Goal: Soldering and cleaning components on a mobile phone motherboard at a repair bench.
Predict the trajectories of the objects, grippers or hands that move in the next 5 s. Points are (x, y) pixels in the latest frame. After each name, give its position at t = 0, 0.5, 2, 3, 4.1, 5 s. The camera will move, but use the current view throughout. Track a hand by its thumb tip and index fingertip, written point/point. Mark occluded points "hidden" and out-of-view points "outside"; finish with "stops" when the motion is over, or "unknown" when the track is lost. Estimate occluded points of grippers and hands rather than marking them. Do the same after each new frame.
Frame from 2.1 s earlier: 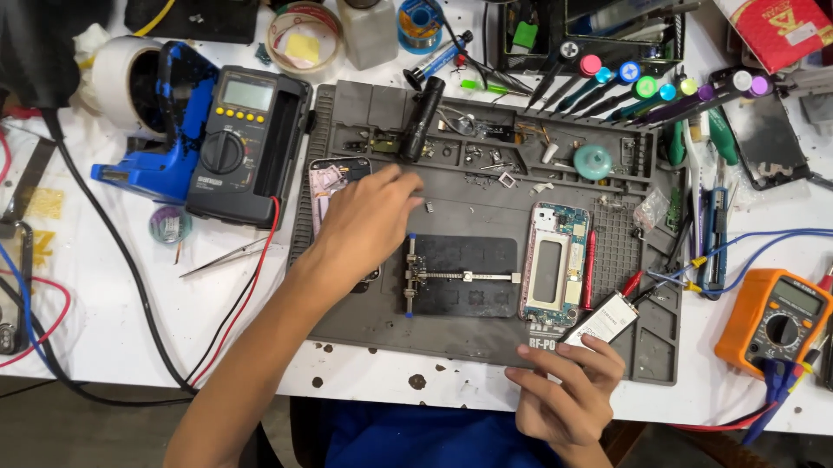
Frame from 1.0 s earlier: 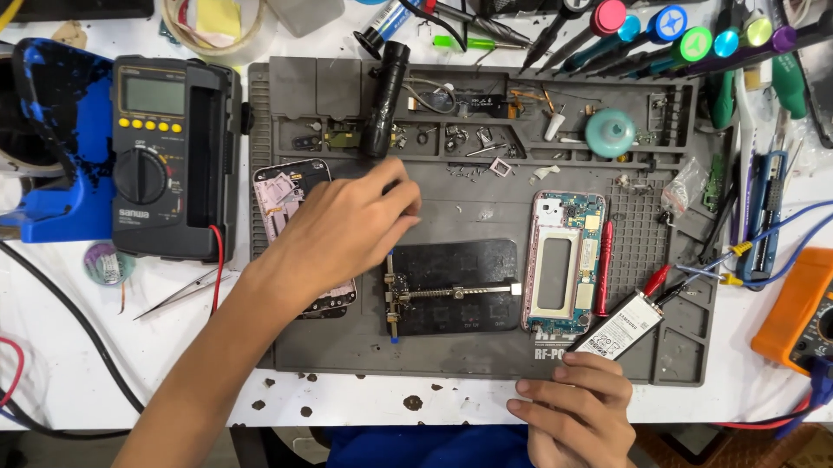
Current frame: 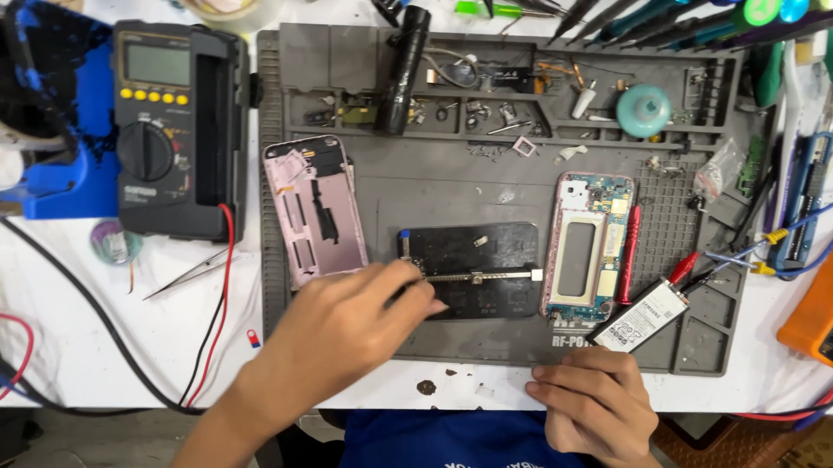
teal solder wick spool: (115, 242) (115, 242) hidden (511, 417) (483, 444) (467, 430)
green-handled cutting pliers: (794, 68) (794, 68) (794, 68) (794, 68) (772, 68) outside
left hand: (439, 297)/(410, 302) (382, 375)/(355, 366) unknown
right hand: (553, 377)/(530, 387) (542, 366)/(521, 382) (560, 456)/(520, 418) (536, 379)/(529, 370) (748, 68)/(797, 64) outside

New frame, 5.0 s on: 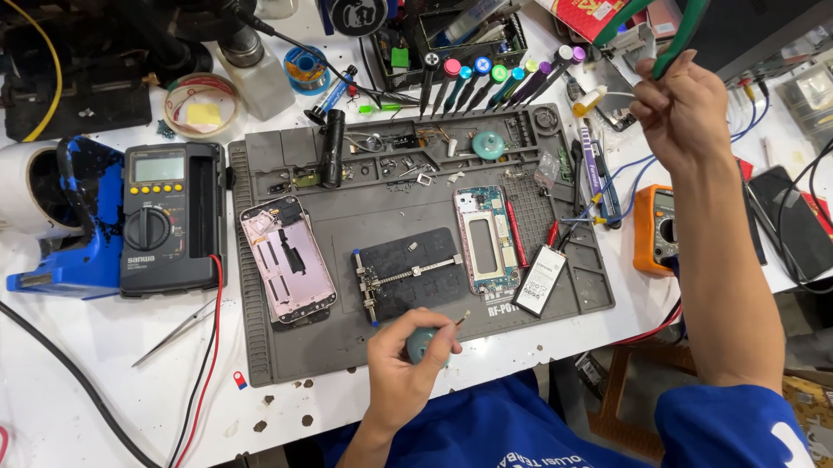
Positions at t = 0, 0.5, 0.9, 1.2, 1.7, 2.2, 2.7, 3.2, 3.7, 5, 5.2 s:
teal solder wick spool: (424, 346) (426, 348) (382, 353) (374, 358) (364, 370) (364, 368) (366, 365) (361, 358) (366, 339) (390, 339) (393, 338)
green-handled cutting pliers: (657, 29) (738, 142) (562, 268) (468, 323) (449, 345) (453, 340) (456, 335) (456, 332) (502, 298) (633, 247) (634, 245)
left hand: (451, 328)/(455, 333) (452, 329)/(456, 337) (403, 324)/(410, 327) (393, 328)/(402, 333) (389, 335)/(394, 338) (392, 332)/(397, 339) (395, 332)/(400, 338) (392, 326)/(396, 334) (391, 312)/(400, 319) (417, 320)/(416, 321) (420, 320)/(419, 318)
right hand: (674, 47)/(658, 66) (716, 177)/(709, 151) (556, 291)/(559, 292) (478, 347)/(470, 357) (454, 355)/(439, 345) (454, 345)/(436, 318) (454, 343)/(432, 318) (449, 341)/(436, 318) (501, 310)/(493, 280) (623, 255)/(641, 226) (620, 250)/(639, 224)

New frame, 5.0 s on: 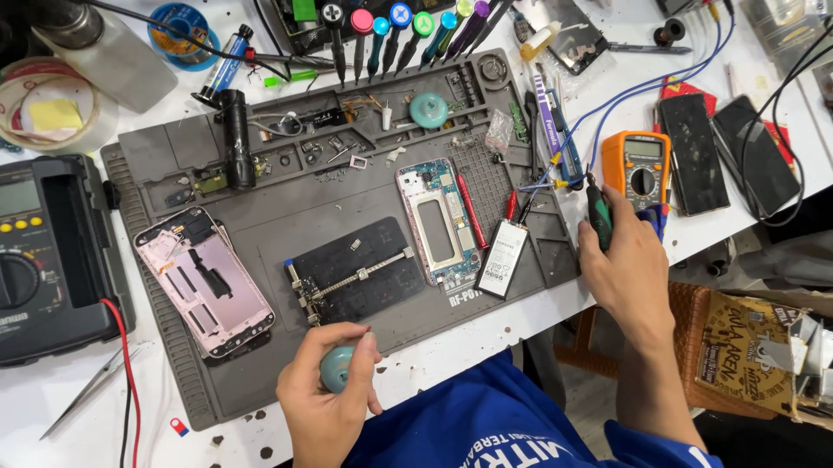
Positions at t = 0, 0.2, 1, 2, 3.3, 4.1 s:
teal solder wick spool: (340, 368) (343, 366) (355, 362) (359, 357) (406, 353) (407, 357)
green-handled cutting pliers: (599, 214) (600, 211) (585, 238) stops
orange multimeter: (638, 174) (638, 174) (632, 176) (634, 184) hidden (622, 190)
left hand: (368, 341)/(368, 340) (372, 339)/(371, 336) (386, 339)/(386, 334) (391, 334)/(391, 328) (425, 343)/(418, 339) (426, 340)/(429, 335)
right hand: (589, 227)/(606, 189) (586, 221)/(604, 187) (620, 163)/(623, 163) (646, 180)/(659, 174) (442, 324)/(450, 322) (444, 336)/(448, 334)

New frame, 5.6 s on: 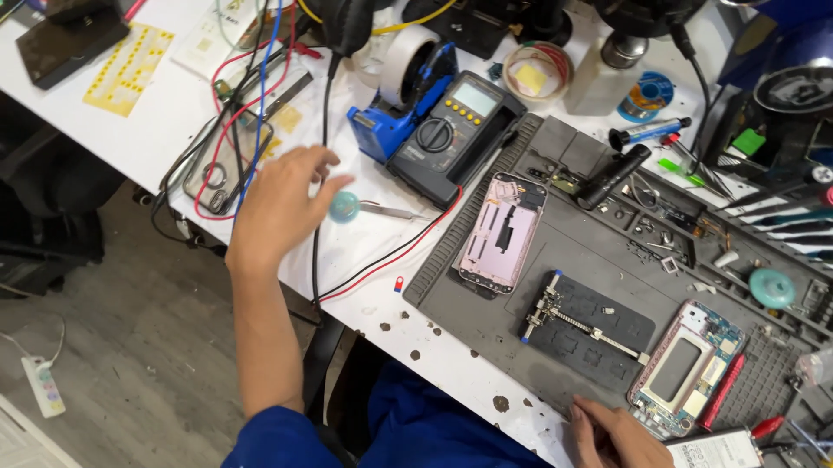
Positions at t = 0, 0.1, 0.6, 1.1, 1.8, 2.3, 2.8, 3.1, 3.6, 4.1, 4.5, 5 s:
crumpled white tissue: hidden hidden hidden hidden outside (608, 365) (593, 435) (638, 437) (655, 421) (623, 421) (704, 414) (701, 334)
solvent dispenser bottle with metal lid: (604, 75) (604, 75) (604, 75) (604, 75) (604, 75) (604, 75) (604, 75) (604, 75) (602, 85) (583, 176) (598, 244) (614, 247)
left hand: (352, 176)/(334, 171) (335, 147)/(327, 151) (346, 49)/(370, 39) (416, 4)/outside outside (583, 353)/(592, 347) (606, 409)/(610, 398) (572, 328)/(578, 300) (625, 98)/(607, 52) (598, 204)/(589, 140) (607, 276)/(613, 208) (619, 259)/(616, 236)
right hand: (577, 406)/(570, 400) (580, 405)/(567, 396) (590, 390)/(580, 379) (591, 395)/(579, 381) (590, 412)/(572, 401) (569, 400)/(615, 383) (598, 408)/(614, 395) (647, 419)/(651, 412) (626, 415)/(648, 394) (606, 413)/(607, 387) (657, 400)/(687, 377) (722, 345)/(689, 321)

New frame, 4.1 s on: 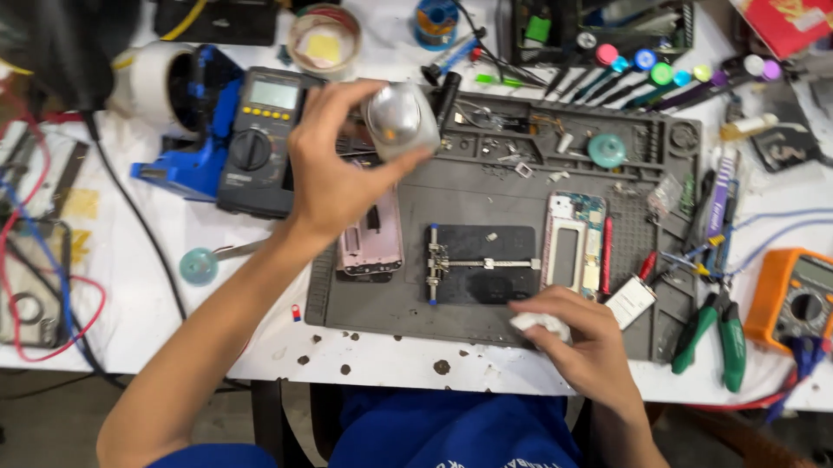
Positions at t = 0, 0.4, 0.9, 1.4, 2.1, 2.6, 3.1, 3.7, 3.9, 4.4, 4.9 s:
crumpled white tissue: (541, 325) (591, 288) (561, 221) (529, 170) (482, 157) (465, 158) (457, 172) (442, 272) (434, 271) (438, 276) (444, 273)
solvent dispenser bottle with metal lid: (400, 124) (451, 180) (464, 176) (460, 185) (457, 187) stops
left hand: (428, 145)/(383, 87) (472, 205)/(445, 141) (472, 186)/(461, 165) (463, 149)/(452, 163) (477, 208)/(447, 157) (474, 203)/(448, 160) (475, 215)/(444, 161) (416, 244)/(410, 146) (419, 291)/(396, 205) (451, 309)/(405, 242) (449, 306)/(404, 241)
right hand: (525, 326)/(519, 302) (555, 295)/(568, 263) (576, 224)/(552, 212) (524, 190)/(525, 143) (514, 158)/(487, 148) (512, 146)/(468, 159) (490, 162)/(457, 182) (445, 290)/(435, 271) (446, 296)/(431, 276) (448, 294)/(446, 288) (449, 293)/(447, 290)

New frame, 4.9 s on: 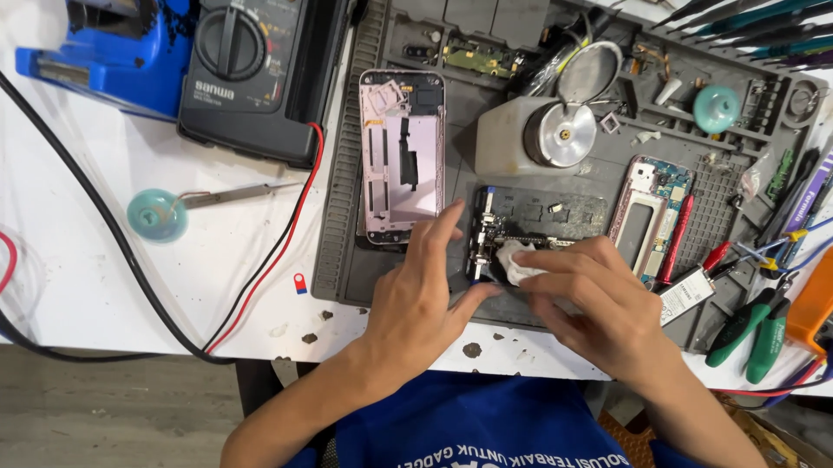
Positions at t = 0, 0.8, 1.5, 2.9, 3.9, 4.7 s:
black circuit board holder with metal clamp: (539, 231) (539, 231) (539, 231) (539, 231) (555, 243) (580, 261)
crumpled white tissue: (518, 263) (510, 269) (500, 267) (641, 278) (654, 313) (569, 354)
left hand: (500, 290)/(458, 208) (496, 288)/(464, 212) (489, 287)/(464, 211) (506, 291)/(489, 239) (503, 275)/(484, 254) (574, 372)/(575, 337)
right hand: (524, 290)/(523, 287) (512, 303)/(515, 291) (506, 300)/(508, 286) (648, 283)/(641, 252) (649, 297)/(649, 260) (596, 367)/(567, 306)

